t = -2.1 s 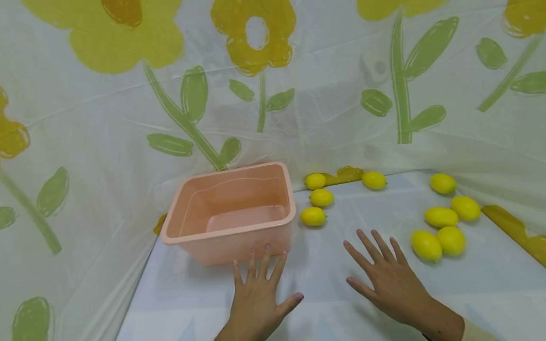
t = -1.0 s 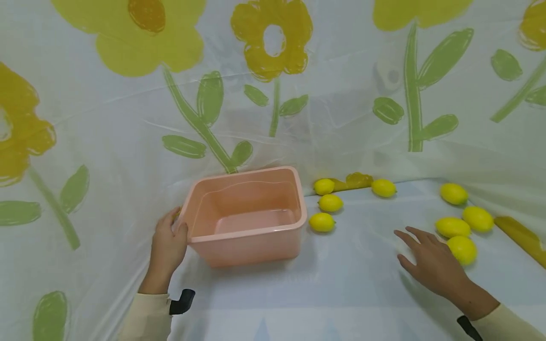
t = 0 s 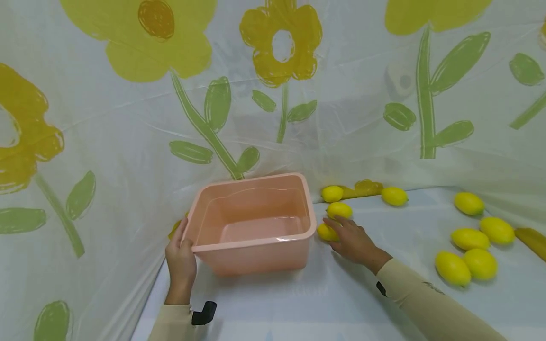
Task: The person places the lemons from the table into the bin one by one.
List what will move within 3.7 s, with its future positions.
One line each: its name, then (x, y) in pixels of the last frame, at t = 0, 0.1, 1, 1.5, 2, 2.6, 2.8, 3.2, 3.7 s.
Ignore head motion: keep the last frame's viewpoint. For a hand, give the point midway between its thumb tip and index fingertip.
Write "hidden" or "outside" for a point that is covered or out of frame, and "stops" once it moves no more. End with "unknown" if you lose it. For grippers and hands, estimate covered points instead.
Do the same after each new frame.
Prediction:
yellow lemon: (329, 232) (330, 232) (335, 237) (349, 223) (335, 201) (290, 194) (277, 200) (271, 213) (271, 228)
left hand: (183, 229) (184, 229) (188, 227) (189, 228) (190, 228) stops
right hand: (325, 234) (322, 233) (330, 237) (343, 224) (328, 202) (281, 196) (268, 201) (264, 217) (265, 232)

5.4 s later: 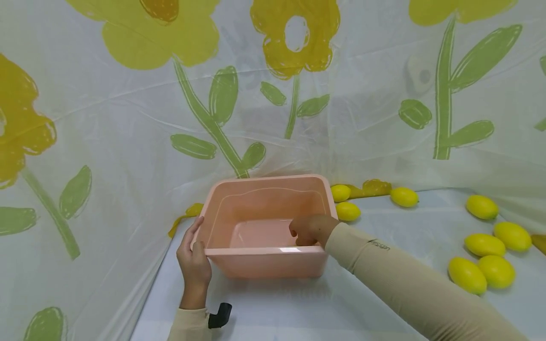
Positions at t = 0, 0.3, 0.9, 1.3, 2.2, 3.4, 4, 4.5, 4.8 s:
yellow lemon: (348, 212) (348, 212) (348, 212) (348, 212) (342, 211) (343, 217) (348, 229) (354, 230) (359, 224)
right hand: (291, 242) (278, 221) (312, 196) (344, 200) (339, 212) (339, 217) (341, 228) (349, 229) (354, 220)

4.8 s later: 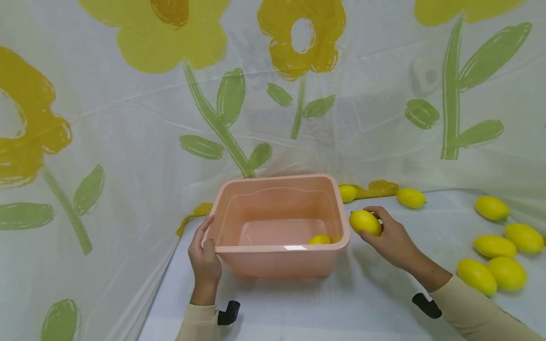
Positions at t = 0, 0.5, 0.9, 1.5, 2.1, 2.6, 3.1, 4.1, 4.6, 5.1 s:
yellow lemon: (365, 224) (359, 209) (347, 200) (317, 196) (296, 204) (292, 214) (303, 230) (308, 231) (313, 237) (315, 238)
right hand: (361, 220) (356, 204) (342, 198) (310, 196) (288, 206) (286, 218) (298, 235) (302, 230) (309, 236) (313, 238)

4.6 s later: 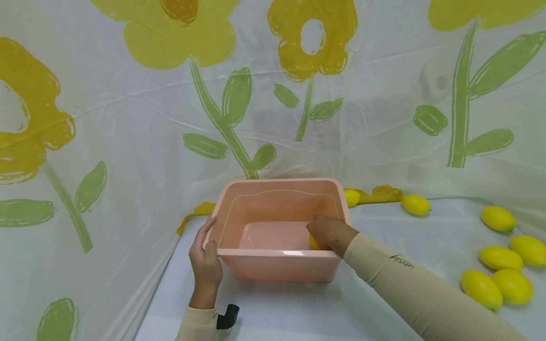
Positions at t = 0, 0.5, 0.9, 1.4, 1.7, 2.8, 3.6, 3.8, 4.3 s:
right hand: (312, 240) (316, 243) (296, 219) (326, 197) (350, 194) (353, 200) (347, 200) stops

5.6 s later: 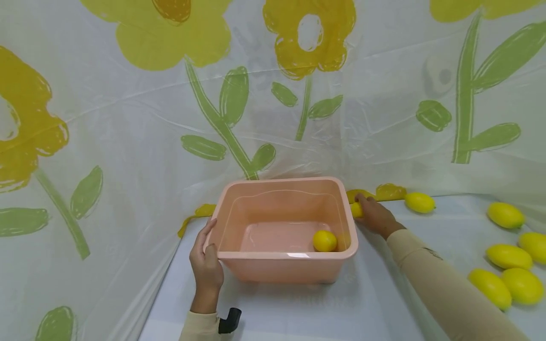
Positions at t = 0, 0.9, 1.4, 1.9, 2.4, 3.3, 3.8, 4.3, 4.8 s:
yellow lemon: (357, 210) (365, 207) (370, 205) (373, 196) (355, 192) (314, 215) (296, 223) (300, 231) (309, 242)
right hand: (354, 212) (361, 208) (362, 203) (363, 190) (344, 188) (303, 217) (287, 227) (293, 237) (306, 248)

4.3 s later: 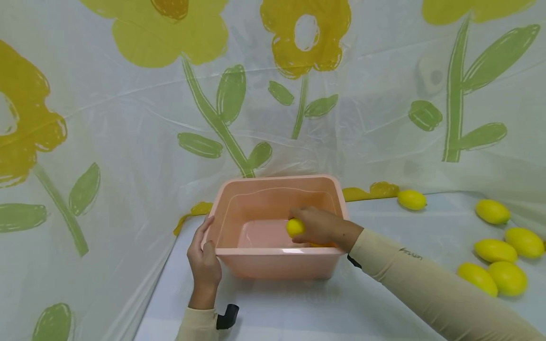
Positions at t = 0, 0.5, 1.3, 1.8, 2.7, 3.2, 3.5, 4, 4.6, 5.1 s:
yellow lemon: (296, 227) (305, 238) (308, 239) (312, 240) (313, 240) (314, 240) (315, 239) (316, 239) (324, 240) (324, 240)
left hand: (208, 229) (208, 229) (208, 229) (208, 229) (208, 228) (209, 228) (209, 228) (212, 218) (218, 204) (220, 208)
right hand: (289, 233) (301, 244) (309, 241) stops

